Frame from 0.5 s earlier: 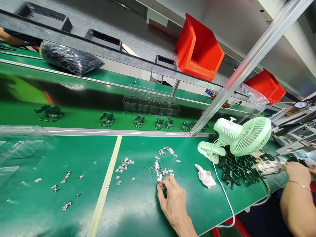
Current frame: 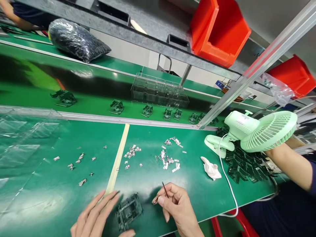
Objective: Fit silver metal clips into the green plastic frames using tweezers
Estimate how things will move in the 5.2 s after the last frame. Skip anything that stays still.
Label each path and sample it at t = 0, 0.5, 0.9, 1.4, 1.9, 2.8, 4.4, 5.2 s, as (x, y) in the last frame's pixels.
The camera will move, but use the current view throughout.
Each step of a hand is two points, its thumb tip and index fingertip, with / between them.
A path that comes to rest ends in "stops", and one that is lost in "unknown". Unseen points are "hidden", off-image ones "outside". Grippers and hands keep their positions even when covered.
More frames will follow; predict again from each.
green plastic frame: hidden (131, 208) (126, 222) (123, 229) (117, 220) (119, 207) (119, 207) (117, 230)
thin dark tweezers: (165, 191) (151, 224) (153, 205) (152, 204) (142, 209) (146, 211) (138, 234) (140, 205)
long silver metal clip: (155, 200) (140, 236) (139, 234) (138, 233) (138, 232) hidden outside (131, 223)
right hand: (157, 196)/(157, 198) (141, 228)/(145, 232) (145, 205)/(148, 214) (141, 212)/(145, 216) (148, 210)/(139, 214) (139, 215)/(136, 222) (127, 232)/outside (134, 209)/(141, 215)

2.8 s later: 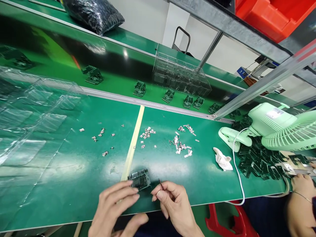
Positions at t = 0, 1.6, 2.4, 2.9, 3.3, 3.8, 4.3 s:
green plastic frame: (140, 180) (140, 180) (137, 198) (137, 188) (138, 188) (136, 184) (140, 182)
thin dark tweezers: (162, 187) (156, 204) (156, 181) (154, 183) (158, 169) (162, 156) (158, 149)
long silver metal clip: hidden (144, 209) (148, 194) (150, 187) (149, 188) hidden hidden
right hand: (157, 190)/(153, 195) (148, 202)/(147, 208) (151, 184)/(157, 190) (160, 189)/(151, 188) (156, 193)/(147, 186) (161, 157)/(158, 159) (159, 150)/(157, 155)

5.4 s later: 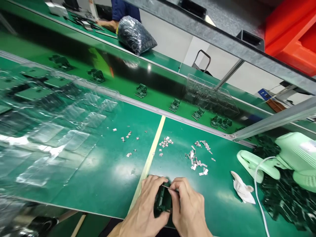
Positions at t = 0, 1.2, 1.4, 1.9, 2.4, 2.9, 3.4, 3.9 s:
green plastic frame: (163, 199) (170, 186) (170, 186) (167, 194) (168, 198) (171, 199) (174, 201) (169, 232)
thin dark tweezers: (169, 188) (177, 206) (178, 201) (182, 192) (176, 188) (181, 193) (188, 196) (168, 230)
left hand: (163, 205)/(170, 183) (166, 208)/(161, 215) (165, 205)/(164, 201) (163, 189)/(172, 177) (166, 191)/(174, 176) (167, 194)/(178, 175) (159, 203)/(180, 182) (156, 219)/(173, 227)
right hand: (174, 189)/(171, 193) (164, 213)/(168, 218) (172, 206)/(174, 214) (179, 192)/(177, 198) (176, 190)/(174, 195) (175, 190)/(176, 197) (183, 199)/(180, 202) (171, 235)/outside

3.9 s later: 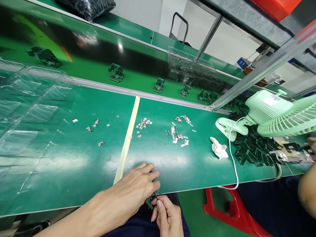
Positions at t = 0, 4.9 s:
thin dark tweezers: (157, 197) (166, 138)
right hand: (158, 200)/(149, 205) (169, 140)/(165, 144)

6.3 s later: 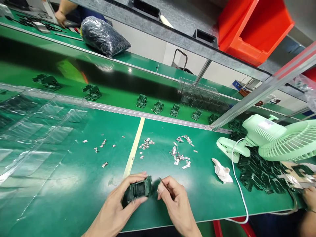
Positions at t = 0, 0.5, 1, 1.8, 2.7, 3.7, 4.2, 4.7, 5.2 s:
green plastic frame: (139, 190) (140, 203) (137, 208) (135, 210) (117, 183) (128, 190) (124, 199) (125, 207) (125, 209)
thin dark tweezers: (165, 186) (159, 190) (157, 195) (160, 193) (146, 199) (144, 204) (156, 189) (150, 191) (153, 193)
long silver metal clip: (158, 192) hidden hidden hidden (133, 192) (134, 219) hidden hidden hidden
left hand: (144, 193)/(145, 180) (142, 210)/(146, 194) (141, 215)/(145, 198) (140, 216)/(142, 200) (117, 185)/(113, 172) (127, 213)/(133, 217) (132, 202)/(129, 189) (133, 212)/(131, 195) (133, 214)/(131, 198)
right hand: (160, 182)/(161, 194) (155, 190)/(160, 202) (155, 197)/(161, 206) (150, 199)/(156, 205) (150, 201)/(145, 203) (131, 216)/(136, 218) (146, 188)/(151, 196) (143, 191)/(149, 200) (143, 195)/(145, 200)

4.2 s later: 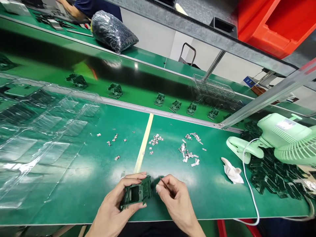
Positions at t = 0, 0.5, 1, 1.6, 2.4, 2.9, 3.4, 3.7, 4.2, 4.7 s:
green plastic frame: (137, 193) (138, 200) (139, 202) (137, 198) (140, 188) (142, 187) (150, 193) (151, 193) (156, 176) (156, 176)
thin dark tweezers: (166, 186) (161, 186) (164, 189) (160, 171) (155, 153) (158, 163) (157, 180) (157, 181) (165, 168) (150, 171)
small silver metal clip: (117, 158) (117, 158) (117, 158) (117, 158) (117, 158) (117, 158) (117, 158) (117, 158) (117, 158) (115, 168)
left hand: (144, 196)/(141, 183) (146, 205)/(143, 190) (145, 208)/(144, 192) (135, 203)/(140, 190) (151, 198)/(139, 169) (157, 203)/(145, 167) (167, 211)/(153, 172) (163, 202)/(155, 179) (120, 161)/(120, 157) (108, 171)/(111, 172)
right hand: (158, 184)/(161, 192) (154, 186)/(160, 195) (154, 190)/(156, 195) (158, 200)/(147, 198) (156, 154)/(154, 153) (159, 162)/(159, 169) (160, 180)/(159, 187) (161, 181)/(158, 186) (167, 169)/(166, 168) (123, 188)/(119, 184)

